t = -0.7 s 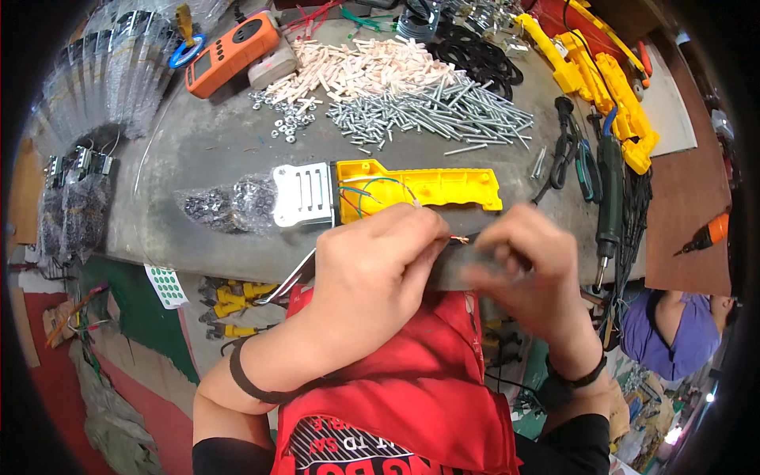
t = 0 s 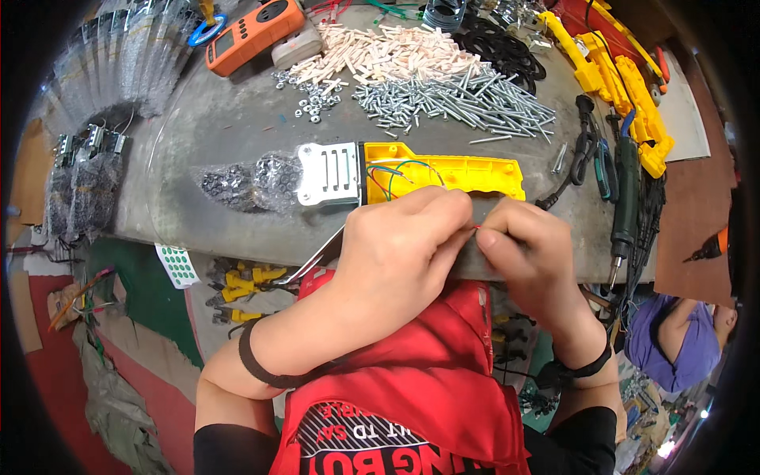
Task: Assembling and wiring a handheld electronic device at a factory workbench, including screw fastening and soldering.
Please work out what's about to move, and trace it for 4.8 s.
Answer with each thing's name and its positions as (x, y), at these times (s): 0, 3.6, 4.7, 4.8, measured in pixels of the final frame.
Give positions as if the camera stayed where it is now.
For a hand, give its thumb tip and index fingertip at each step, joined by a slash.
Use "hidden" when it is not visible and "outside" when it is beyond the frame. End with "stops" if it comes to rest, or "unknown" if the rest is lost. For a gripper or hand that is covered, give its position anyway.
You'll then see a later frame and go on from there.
wired device with yellow handle: (374, 173) (388, 184) stops
black power cord: (568, 180) (543, 207) stops
left hand: (453, 233)/(456, 229) (240, 242)/(252, 217) (233, 242)/(241, 223) (231, 241)/(241, 216)
right hand: (483, 234)/(491, 233) (721, 200)/(707, 176) (693, 186)/(680, 191) (692, 177)/(678, 197)

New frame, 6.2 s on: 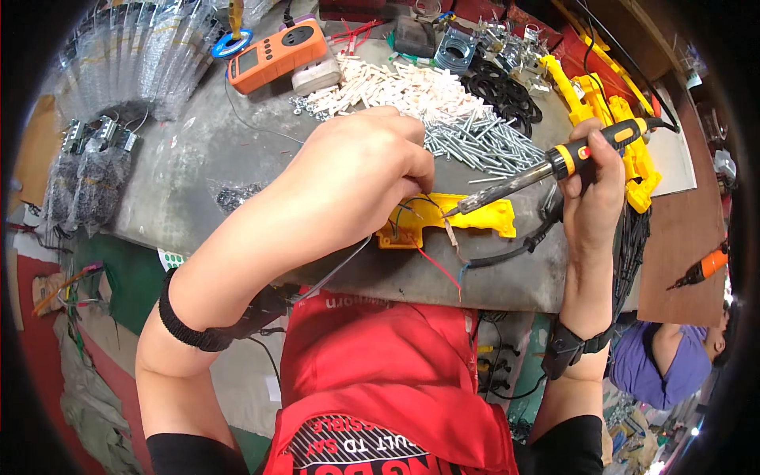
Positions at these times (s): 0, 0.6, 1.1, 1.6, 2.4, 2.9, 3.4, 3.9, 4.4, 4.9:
black and yellow soldering iron: (564, 159) (555, 157) (557, 156) (583, 166) (551, 144) (554, 147) (607, 181) (606, 220) (598, 226) (600, 228)
thin solder wire: (255, 127) (250, 126) (227, 129) (221, 134) (213, 142) (191, 148) (195, 155) hidden hidden hidden
left hand: (405, 186)/(417, 178) (413, 187)/(420, 182) (369, 162)/(397, 157) (349, 180)/(370, 162) (377, 184)/(389, 168) (360, 166)/(367, 150) (348, 197)/(354, 185) (421, 274)/(434, 270) (428, 275)/(438, 270) (370, 254)/(390, 246)
right hand: (596, 129)/(574, 129) (585, 130)/(567, 132) (588, 129)/(571, 128) (633, 134)/(611, 124) (601, 106)/(578, 101) (602, 106)/(581, 104) (651, 139)/(629, 132) (657, 173)/(632, 164) (642, 172)/(620, 174) (646, 174)/(623, 175)

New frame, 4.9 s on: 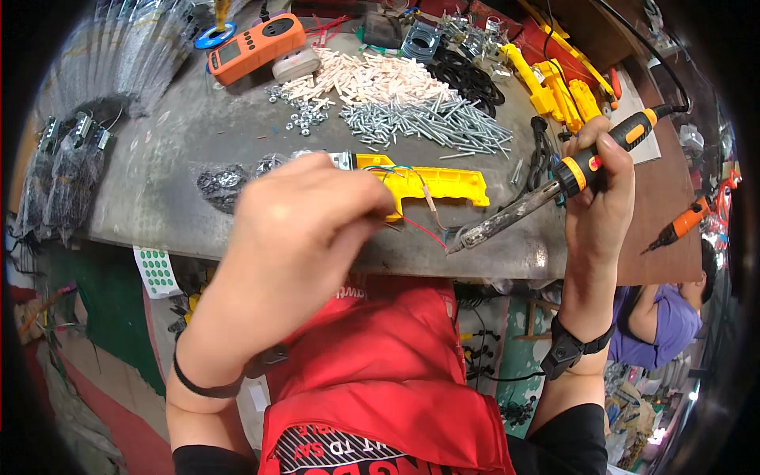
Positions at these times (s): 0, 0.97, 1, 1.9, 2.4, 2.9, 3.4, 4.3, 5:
black and yellow soldering iron: (571, 176) (581, 167) (582, 164) outside outside hidden hidden outside outside
thin solder wire: hidden (236, 136) (237, 135) (144, 144) (145, 135) (143, 153) stops
black power cord: (534, 172) (534, 172) (534, 172) (534, 172) (534, 172) (516, 143) (517, 138) (465, 215) (465, 215)
left hand: (353, 221)/(374, 209) (212, 144)/(222, 132) (211, 143)/(221, 130) (214, 157)/(225, 148) (211, 167)/(221, 159) (350, 198)/(356, 147) (383, 187)/(385, 175) (373, 186)/(373, 169) (375, 179)/(372, 173)
right hand: (607, 130)/(586, 134) (611, 129)/(591, 131) (613, 127)/(592, 129) outside (410, 20)/outside (449, 223)/(453, 214) (432, 192)/(438, 199) (402, 168)/(409, 166) (421, 93)/(423, 95)

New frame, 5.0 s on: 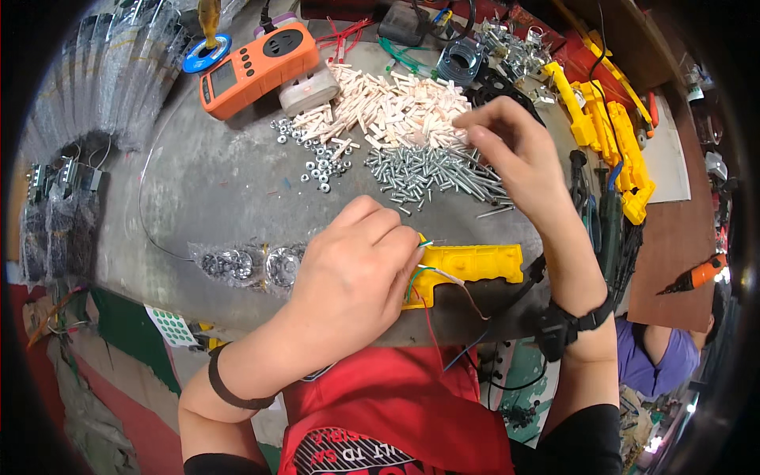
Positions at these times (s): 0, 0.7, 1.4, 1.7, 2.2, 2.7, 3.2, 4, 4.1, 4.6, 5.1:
wired device with yellow handle: (422, 271) (422, 278) (418, 280) (414, 281) (437, 271) (432, 281) (403, 272) (387, 252) (391, 252) (387, 248) (389, 245)
black power cord: (532, 275) (532, 275) (532, 275) (532, 275) (532, 275) (535, 277) (537, 279) (562, 273) (583, 252) (576, 256) (575, 249)
pale insulating sleeve: hidden (455, 227) (430, 244) (421, 250) hidden hidden hidden hidden hidden hidden hidden
left hand: (411, 253)/(407, 249) (416, 247)/(410, 241) (412, 250)/(407, 243) (415, 255)/(414, 200) (420, 254)/(410, 247) (422, 258)/(417, 250) (421, 234)/(423, 182) (450, 307)/(461, 298) (444, 306)/(456, 301) (452, 308)/(456, 308) (451, 307)/(456, 304)
right hand: (466, 137)/(467, 136) (465, 228)/(457, 209) (440, 242)/(440, 218) (432, 245)/(427, 227) (460, 222)/(461, 213) (397, 122)/(399, 116) (477, 339)/(475, 328) (488, 309)/(494, 302) (509, 280)/(509, 278) (511, 298)/(513, 288) (504, 302)/(506, 293)

